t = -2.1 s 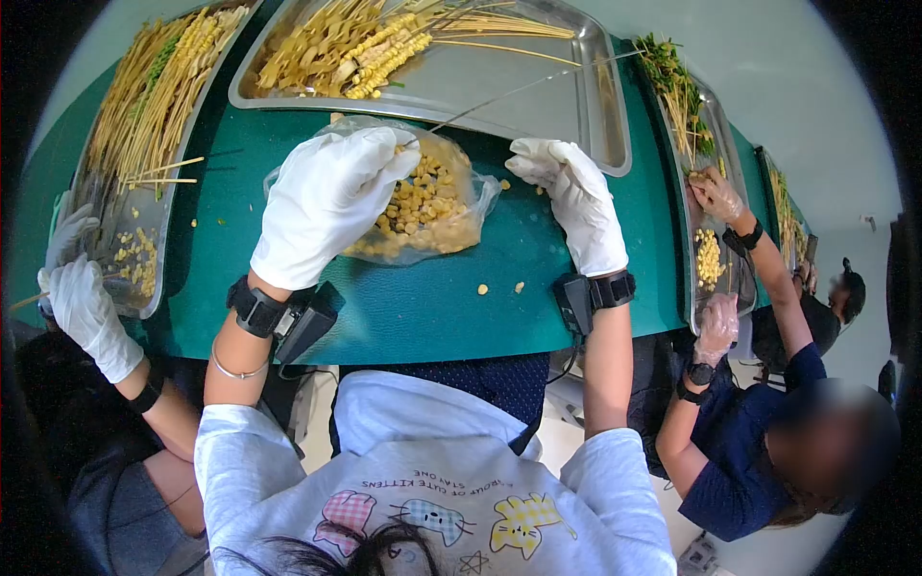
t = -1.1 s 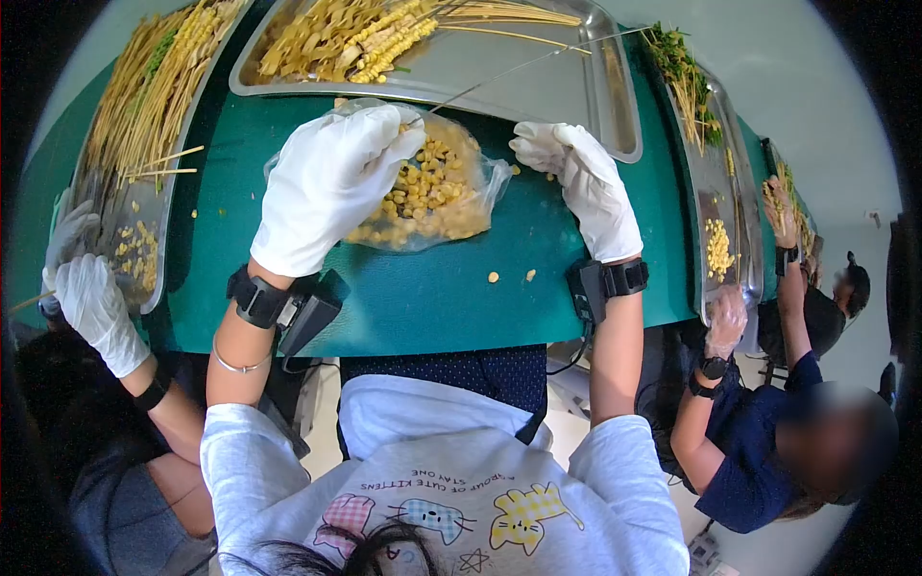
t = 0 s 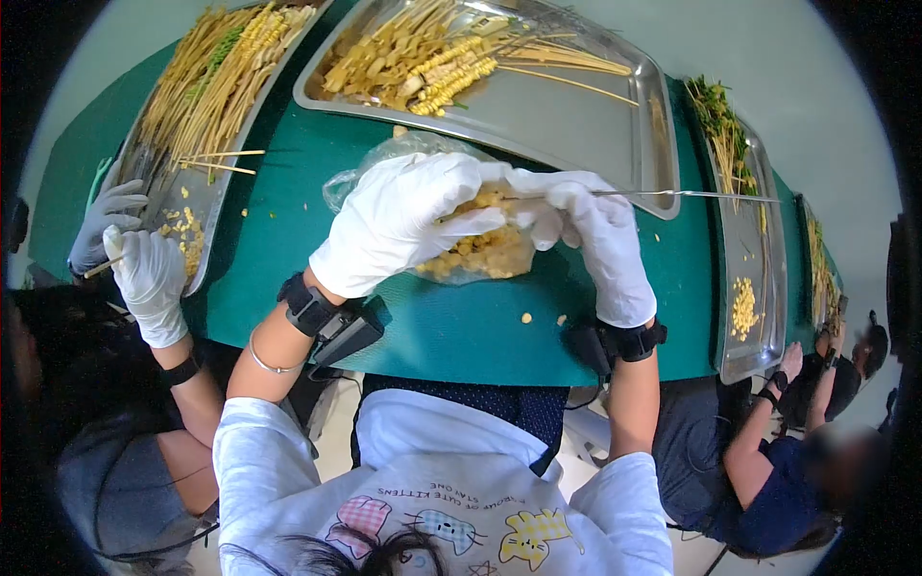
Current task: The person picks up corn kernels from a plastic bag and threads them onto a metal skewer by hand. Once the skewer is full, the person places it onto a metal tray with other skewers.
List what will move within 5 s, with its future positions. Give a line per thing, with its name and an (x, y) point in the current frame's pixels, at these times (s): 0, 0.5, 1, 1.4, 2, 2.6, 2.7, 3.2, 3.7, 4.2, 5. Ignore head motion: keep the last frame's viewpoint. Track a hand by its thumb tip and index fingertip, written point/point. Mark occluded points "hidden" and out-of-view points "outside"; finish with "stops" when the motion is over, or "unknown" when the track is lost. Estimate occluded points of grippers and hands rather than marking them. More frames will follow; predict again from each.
metal skewer with corn kernels: (594, 193) (652, 188) (634, 185) (624, 179) (615, 176) (588, 122) (586, 117) (600, 129) (594, 133) (594, 136) (597, 129)
left hand: (491, 217)/(502, 176) (420, 131)/(430, 95) (436, 174)/(458, 159) (435, 169)/(464, 138) (440, 175)/(460, 150) (437, 166)/(459, 149) (435, 164)/(460, 148) (435, 163)/(455, 153) (437, 167)/(459, 153) (439, 170)/(453, 154) (465, 179)/(452, 167)
right hand: (562, 189)/(529, 191) (682, 174)/(632, 177) (652, 175)/(605, 177) (650, 174)/(607, 171) (634, 168)/(592, 169) (575, 107)/(546, 123) (573, 102)/(546, 122) (631, 103)/(598, 110) (622, 106)/(590, 116) (632, 108)/(597, 117) (636, 104)/(599, 113)

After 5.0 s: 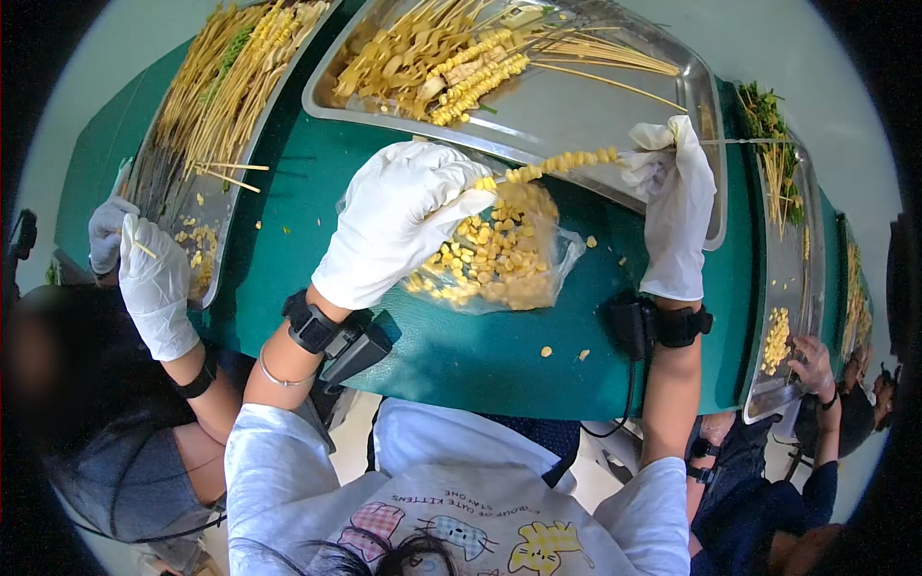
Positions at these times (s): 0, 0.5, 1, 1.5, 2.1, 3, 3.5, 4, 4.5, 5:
metal skewer with corn kernels: (641, 151) (649, 155) (662, 153) (658, 152) (650, 158) (675, 167) (669, 163) (660, 169) (651, 172) (639, 172)
left hand: (485, 205)/(471, 190) (488, 211)/(474, 196) (487, 201)/(488, 158) (477, 200)/(477, 159) (470, 195)/(474, 160) (455, 168)/(466, 148) (446, 167)/(454, 162) (431, 184)/(465, 177) (438, 188)/(464, 181) (440, 186)/(465, 181)
right hand: (687, 121)/(644, 127) (680, 124)/(646, 125) (694, 121)/(649, 126) (695, 123)/(647, 128) (685, 128)/(641, 122) (703, 132)/(663, 119) (662, 133)/(619, 130) (658, 135)/(613, 147) (653, 142)/(616, 127) (638, 145)/(601, 127)

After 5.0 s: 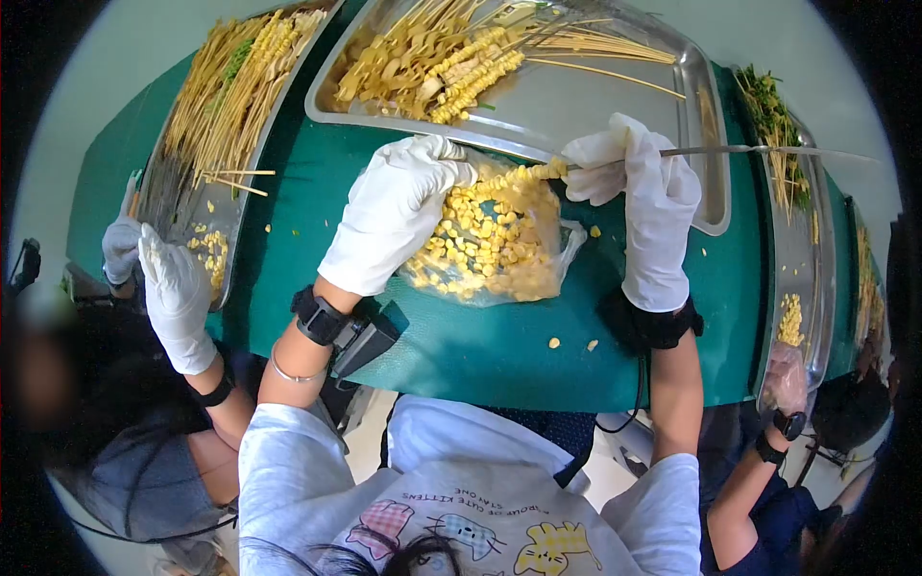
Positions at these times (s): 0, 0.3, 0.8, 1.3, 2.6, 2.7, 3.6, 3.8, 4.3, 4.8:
metal skewer with corn kernels: (634, 157) (646, 147) (630, 151) (630, 175) (640, 165) (636, 164) (572, 100) (533, 88) (653, 149) (650, 160)
left hand: (442, 183)/(466, 177) (444, 180)/(462, 173) (428, 185)/(458, 178) (433, 183)/(460, 182) (429, 186)/(454, 177) (428, 190)/(453, 180) (432, 178)/(458, 165) (429, 177)/(455, 164) (438, 177)/(456, 163) (431, 178)/(440, 164)
right hand: (630, 129)/(594, 115) (677, 108)/(624, 120) (651, 113)/(604, 124) (655, 152)/(616, 127) (635, 136)/(602, 119) (638, 136)/(603, 120) (542, 97)/(529, 96) (507, 80)/(504, 118) (679, 115)/(632, 126) (675, 120)/(613, 150)

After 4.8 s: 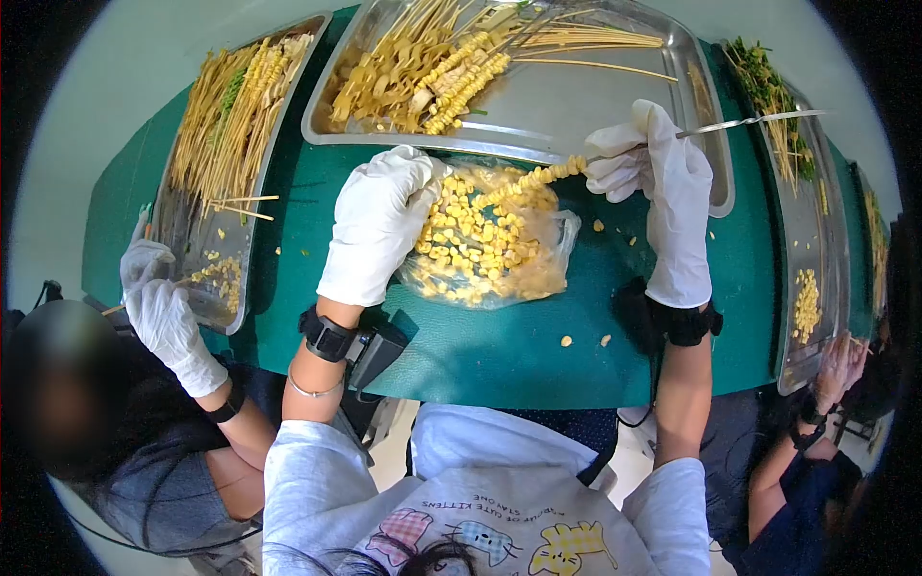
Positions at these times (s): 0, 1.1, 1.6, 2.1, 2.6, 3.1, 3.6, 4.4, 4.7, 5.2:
metal skewer with corn kernels: (638, 147) (682, 184) (680, 189) (673, 168) (652, 181) (637, 193) (648, 185) (646, 171) (654, 171) (642, 177)
left hand: (429, 189)/(436, 174) (503, 267)/(528, 213) (486, 243)/(483, 229) (479, 235)/(487, 204) (470, 217)/(480, 195) (469, 217)/(476, 194) (467, 215)/(477, 196) (464, 222)/(483, 219) (464, 223)/(483, 218) (464, 218)/(478, 207)
right hand: (658, 103)/(601, 142) (720, 136)/(674, 132) (729, 128)/(678, 142) (707, 126)/(652, 138) (658, 151)/(624, 136) (634, 161)/(600, 145) (656, 155)/(619, 128) (657, 129)/(619, 119) (678, 135)/(639, 117) (650, 141)/(620, 121)

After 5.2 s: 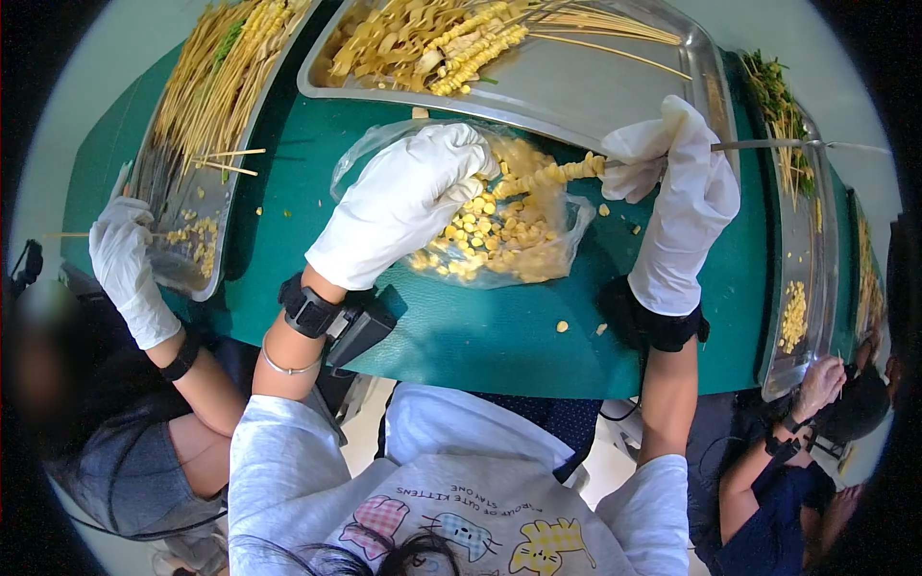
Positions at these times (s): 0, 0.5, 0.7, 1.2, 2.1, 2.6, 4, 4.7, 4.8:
metal skewer with corn kernels: (663, 154) (625, 110) (608, 109) (657, 141) (673, 150) (676, 150) (680, 163) (662, 165) (654, 160)
left hand: (462, 184)/(479, 172) (456, 181)/(468, 168) (455, 182)/(467, 167) (464, 183)/(482, 169) (488, 189)/(475, 164) (481, 179)/(476, 170) stops
right hand: (677, 118)/(644, 96) (598, 80)/(565, 68) (577, 84)/(539, 71) (697, 99)/(647, 93) (715, 113)/(665, 96) (710, 115)/(660, 103) (696, 137)/(647, 109) (653, 138)/(607, 126) (635, 134)/(595, 123)

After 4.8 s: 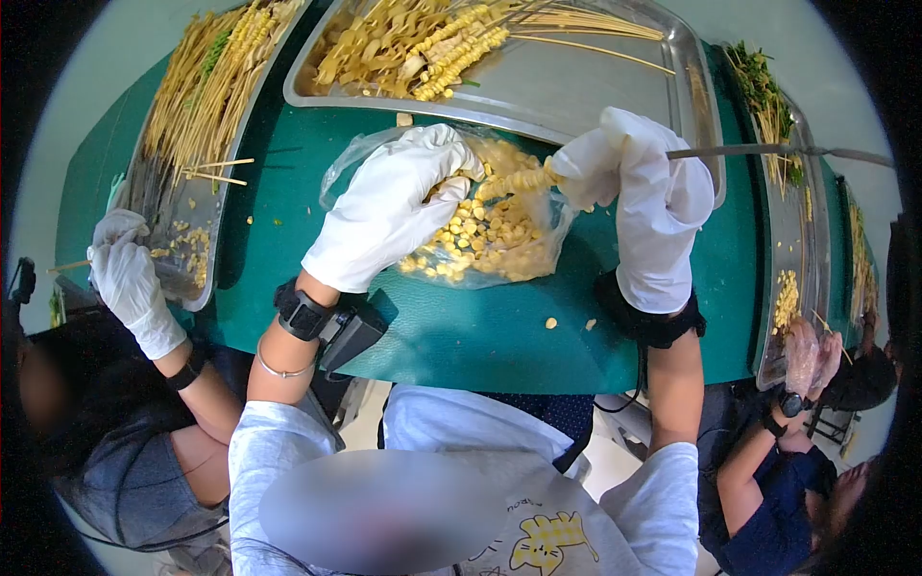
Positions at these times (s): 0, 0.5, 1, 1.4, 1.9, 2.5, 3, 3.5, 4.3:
metal skewer with corn kernels: (634, 160) (604, 113) (666, 140) (677, 142) (678, 142) (676, 146) (670, 145) stops
left hand: (460, 184)/(456, 176) (454, 186)/(457, 177) (460, 199)/(463, 172) (466, 192)/(469, 173) (451, 163)/(464, 149) (470, 177)/(470, 161) (468, 186)/(497, 145) (478, 198)/(500, 161) (460, 186)/(480, 155)
right hand: (614, 135)/(575, 125) (581, 82)/(545, 72) (717, 96)/(644, 115) (727, 102)/(673, 102) (723, 103)/(670, 96) (721, 104)/(686, 89) (726, 94)/(670, 110) (717, 93)/(663, 112) (717, 98)/(674, 102)

